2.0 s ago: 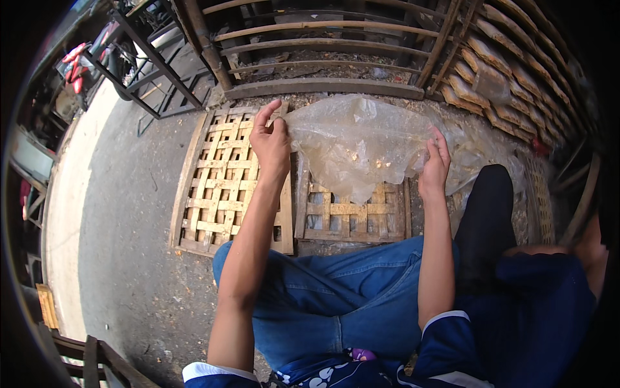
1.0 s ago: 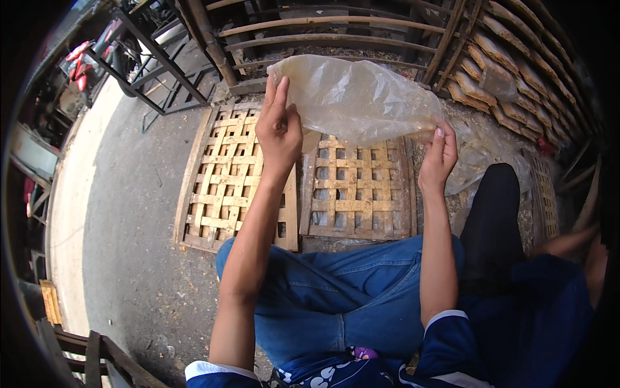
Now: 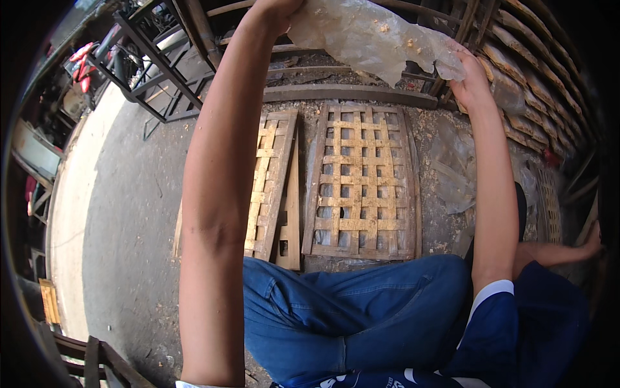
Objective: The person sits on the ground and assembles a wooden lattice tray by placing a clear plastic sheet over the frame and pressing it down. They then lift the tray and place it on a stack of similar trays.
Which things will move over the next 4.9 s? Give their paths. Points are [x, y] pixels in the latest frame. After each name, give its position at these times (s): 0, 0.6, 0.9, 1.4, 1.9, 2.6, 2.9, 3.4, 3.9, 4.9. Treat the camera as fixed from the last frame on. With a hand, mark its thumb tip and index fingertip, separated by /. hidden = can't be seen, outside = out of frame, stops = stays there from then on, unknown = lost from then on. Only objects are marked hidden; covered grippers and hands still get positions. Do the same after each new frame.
clear plastic sheet: [373, 41] [365, 157] [365, 178] [365, 183] [363, 183] [366, 184] [364, 178] [357, 178] [357, 181] [366, 180]
left hand: outside [328, 167]/[317, 150] [329, 194]/[319, 178] [323, 211]/[317, 205] [339, 195]/[331, 174] [336, 191]/[319, 171] [339, 191]/[320, 171] [341, 194]/[320, 172] [344, 194]/[321, 172] [333, 186]/[316, 169]
right hand: [450, 52]/[441, 39] [416, 177]/[411, 176] [415, 200]/[412, 201] [422, 208]/[424, 209] [400, 176]/[403, 163] [398, 158]/[400, 157] [431, 129]/[433, 131] [336, 120]/[339, 111] [336, 111]/[338, 106] [430, 157]/[428, 151]

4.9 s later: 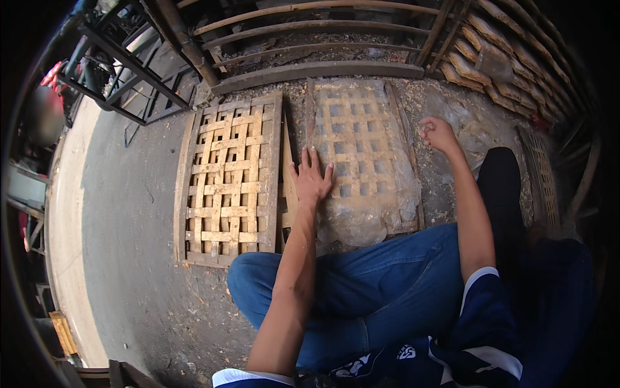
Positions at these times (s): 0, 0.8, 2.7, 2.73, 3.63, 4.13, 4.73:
left hand: [327, 166]/[308, 150] [334, 192]/[329, 188] [329, 212]/[312, 203] [328, 213]/[313, 204] [321, 207]/[312, 201] [326, 205]/[313, 201] [324, 194]/[312, 190]
right hand: [423, 128]/[419, 123] [367, 232]/[364, 212] [378, 214]/[381, 200] [376, 218]/[379, 205] [391, 178]/[385, 180] [416, 174]/[425, 168] [398, 164]/[401, 152]

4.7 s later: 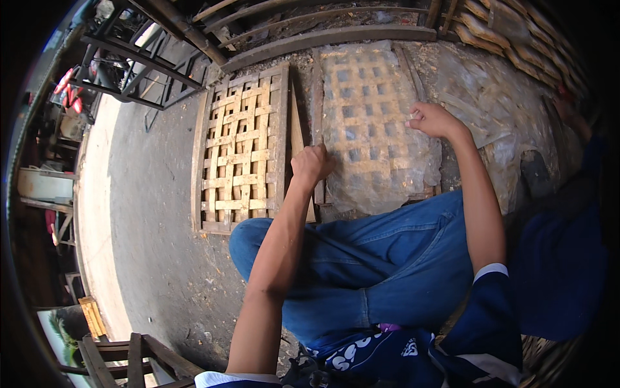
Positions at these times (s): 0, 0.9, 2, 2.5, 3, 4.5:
left hand: [333, 158]/[322, 155] [322, 129]/[323, 118] [324, 128]/[322, 117] [324, 127]/[323, 117] [324, 124]/[320, 117] [307, 112]/[295, 104]

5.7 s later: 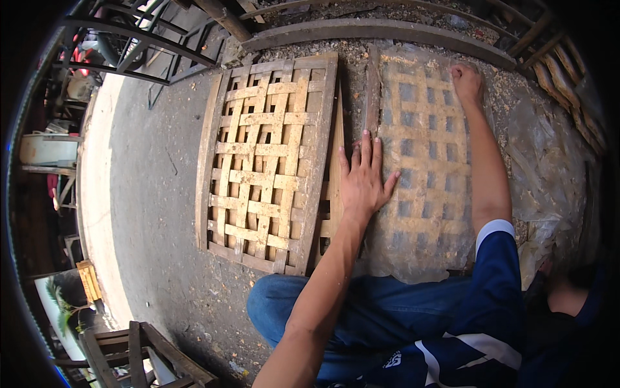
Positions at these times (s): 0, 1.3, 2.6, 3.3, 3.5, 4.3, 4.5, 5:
clear plastic sheet: [424, 160] [423, 161] [432, 172] stops
left hand: [397, 170]/[373, 139] [395, 171]/[373, 139] [389, 178]/[386, 154] [387, 210]/[382, 187] [385, 209]/[380, 186] [386, 208]/[382, 185] [384, 202]/[380, 183] [378, 199]/[373, 177]
right hand: [452, 69]/[453, 69] [474, 46]/[474, 48] [486, 163]/[489, 149] [484, 111]/[488, 96] [477, 113]/[474, 95] [508, 113]/[508, 108] [590, 160]/[595, 152] [512, 191]/[515, 180]

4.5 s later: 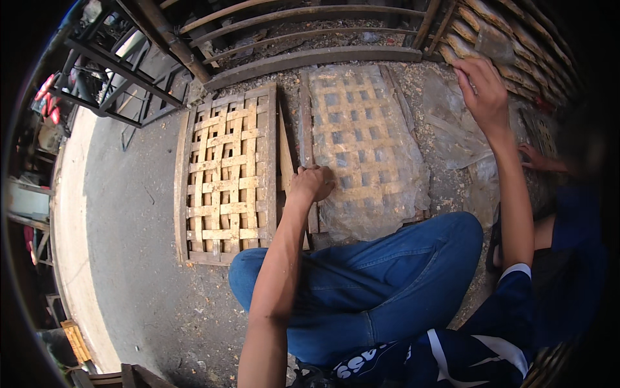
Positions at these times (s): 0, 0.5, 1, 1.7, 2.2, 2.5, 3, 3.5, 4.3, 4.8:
left hand: [331, 185]/[325, 173] [325, 183]/[319, 169] [333, 180]/[326, 164] [330, 184]/[322, 171] [328, 177]/[319, 163] [325, 180]/[317, 163] [320, 181]/[321, 168] [321, 188]/[321, 172] [333, 182]/[327, 166] [332, 176]/[331, 169]
right hand: [461, 72]/[460, 63] [440, 149]/[441, 140] [426, 165]/[427, 163] [436, 156]/[428, 135] [437, 143]/[433, 141] [421, 142]/[423, 136] [413, 152]/[415, 138] [412, 142]/[411, 127] [329, 142]/[328, 138] [426, 122]/[425, 118]

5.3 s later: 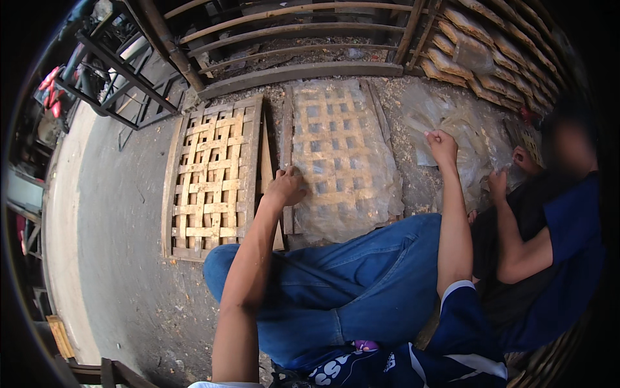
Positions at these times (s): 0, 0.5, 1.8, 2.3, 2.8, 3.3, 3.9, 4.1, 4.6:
woven wooden lattice tray: [212, 177] [212, 177] [212, 177] [212, 177] [215, 179] [215, 179] [218, 172] [224, 148] [206, 114]
left hand: [303, 192]/[302, 181] [303, 191]/[303, 181] [306, 194]/[306, 182] [298, 177]/[294, 162] [259, 172]/[252, 170] [255, 167]/[249, 167] [258, 164]/[248, 161] [270, 150]/[254, 154] [253, 140]/[236, 130]
right hand: [427, 135]/[429, 136] [429, 141]/[425, 135] [392, 162]/[392, 165] stops

